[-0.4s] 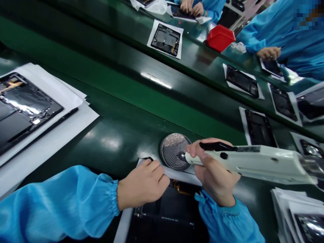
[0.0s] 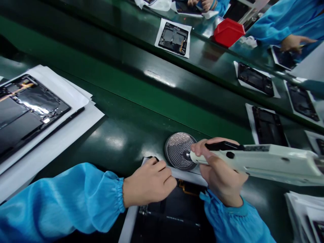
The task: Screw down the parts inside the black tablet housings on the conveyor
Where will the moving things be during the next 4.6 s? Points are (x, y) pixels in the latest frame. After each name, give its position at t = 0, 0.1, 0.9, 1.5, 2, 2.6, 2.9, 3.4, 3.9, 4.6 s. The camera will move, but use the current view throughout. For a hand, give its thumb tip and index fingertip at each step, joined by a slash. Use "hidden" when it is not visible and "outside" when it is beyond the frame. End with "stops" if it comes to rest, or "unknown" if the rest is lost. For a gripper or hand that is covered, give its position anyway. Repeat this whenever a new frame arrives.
white electric screwdriver: (258, 162) (260, 162) (303, 242) (277, 221) (281, 227) (281, 195) (270, 191) (267, 191) (281, 228) (269, 224)
black tablet housing on white sheet: (170, 213) (170, 214) (175, 226) (174, 225) (173, 224) (173, 221) (172, 219) stops
left hand: (168, 177)/(165, 182) (167, 178)/(165, 183) (179, 180)/(174, 180) (177, 189)/(171, 184) (177, 189)/(170, 186) (181, 191)/(179, 185) (181, 192)/(178, 186) (180, 196)/(179, 185) (180, 192)/(175, 186) (180, 192)/(175, 188)
right hand: (202, 150)/(211, 145) (200, 149)/(208, 143) (220, 196)/(227, 186) (213, 190)/(219, 181) (209, 191)/(215, 187) (213, 168)/(225, 161) (206, 168)/(218, 160) (207, 169)/(218, 162) (208, 193)/(217, 183) (205, 191)/(214, 185)

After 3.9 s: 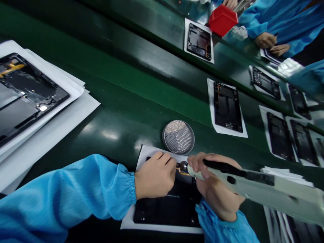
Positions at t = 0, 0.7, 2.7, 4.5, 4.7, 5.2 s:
white electric screwdriver: (258, 188) (250, 186) (314, 165) hidden (281, 169) (251, 160)
black tablet housing on white sheet: (167, 196) (167, 197) (128, 58) stops
black tablet housing on white sheet: (227, 107) (227, 107) (222, 95) (186, 231) (173, 217) (166, 209)
left hand: (176, 174)/(171, 170) (175, 174)/(171, 171) (178, 105)/(177, 101) (152, 169)/(161, 161) (159, 174)/(159, 175) (162, 175)/(162, 175)
right hand: (201, 169)/(209, 160) (198, 169)/(207, 161) (283, 148)/(284, 143) unknown

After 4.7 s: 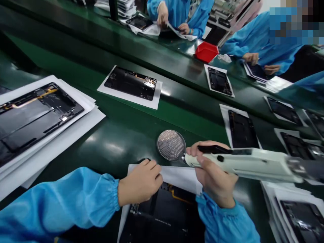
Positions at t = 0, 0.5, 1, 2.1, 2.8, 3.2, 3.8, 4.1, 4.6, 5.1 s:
white electric screwdriver: (243, 163) (222, 158) (221, 159) (237, 189) (228, 183) (224, 181) (228, 187) (227, 161) (220, 159) (221, 160)
black tablet housing on white sheet: (162, 215) (160, 214) (160, 214) (162, 207) stops
left hand: (154, 181)/(155, 181) (157, 181)/(157, 182) (161, 177)/(158, 182) (166, 174)/(164, 173) (167, 187)/(163, 182) (168, 188)/(165, 182) (167, 183)/(163, 181) (167, 184)/(167, 178) (169, 187)/(168, 180) (168, 187)/(168, 179)
right hand: (198, 155)/(204, 146) (186, 152)/(190, 145) (185, 153)/(188, 146) (192, 173)/(197, 163) (185, 172)/(189, 162) (183, 171)/(187, 162) (189, 171)/(193, 161) (190, 154)/(196, 145) (187, 153)/(192, 145) (187, 154)/(192, 147)

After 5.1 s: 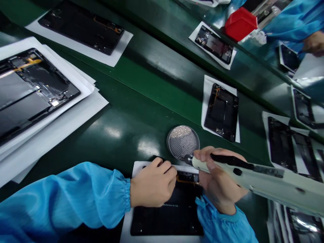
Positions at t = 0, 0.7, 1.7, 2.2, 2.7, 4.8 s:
white electric screwdriver: (261, 181) (269, 219) (254, 207) (265, 213) outside hidden
black tablet housing on white sheet: (166, 204) (165, 204) (164, 204) (166, 206) (177, 207) (134, 35)
left hand: (174, 186)/(173, 176) (173, 181)/(169, 178) (174, 181)/(167, 180) (168, 176)/(167, 172) (158, 166)/(161, 169) (149, 91)/(147, 85)
right hand: (207, 160)/(217, 155) (211, 186)/(224, 178) (199, 183)/(208, 174) (210, 181)/(219, 176) (278, 167)/(308, 164) unknown

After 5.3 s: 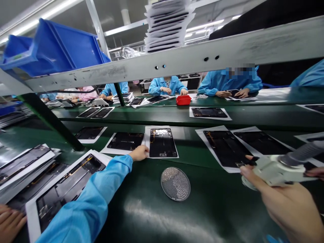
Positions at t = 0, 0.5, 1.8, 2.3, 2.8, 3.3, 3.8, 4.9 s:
white electric screwdriver: (273, 171) (270, 172) (245, 190) (201, 174) (201, 174) (199, 176) (200, 198) (194, 196)
black tablet housing on white sheet: (163, 142) (160, 143) outside outside outside outside outside outside
left hand: (150, 155)/(148, 152) (149, 149)/(146, 147) (158, 238)/(178, 232) (174, 232)/(174, 235) (171, 214)/(171, 220) (173, 216)/(172, 223) (178, 218)/(176, 220) (179, 230)/(176, 230)
right hand: (240, 168)/(245, 165) (241, 167)/(244, 162) (222, 179)/(229, 171) (182, 177)/(183, 170) (182, 176)/(184, 171) (184, 178)/(183, 169) (180, 198)/(178, 188) (177, 198)/(175, 187)

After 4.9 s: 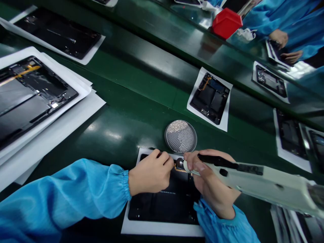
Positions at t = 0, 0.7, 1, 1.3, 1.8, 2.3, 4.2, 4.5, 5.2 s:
white electric screwdriver: (251, 181) (260, 174) (257, 161) (254, 159) (259, 169) (245, 178) hidden hidden hidden
black tablet housing on white sheet: (163, 192) (164, 191) (164, 190) (164, 189) (163, 192) (160, 191) (124, 26) stops
black tablet housing on white sheet: (210, 98) (210, 98) (210, 98) (210, 98) (210, 98) (210, 98) (210, 98) (205, 71) (260, 118)
left hand: (170, 171)/(165, 168) (170, 171)/(170, 164) (170, 171)/(171, 165) (171, 171)/(172, 163) (170, 170)/(170, 164) (171, 169)/(168, 167) (144, 74)/(141, 70) (144, 74)/(140, 73) (217, 106)/(215, 103)
right hand: (198, 163)/(205, 154) (209, 157)/(220, 149) (205, 148)/(215, 140) (205, 148)/(214, 141) (213, 153)/(222, 144) (196, 163)/(201, 153) unknown

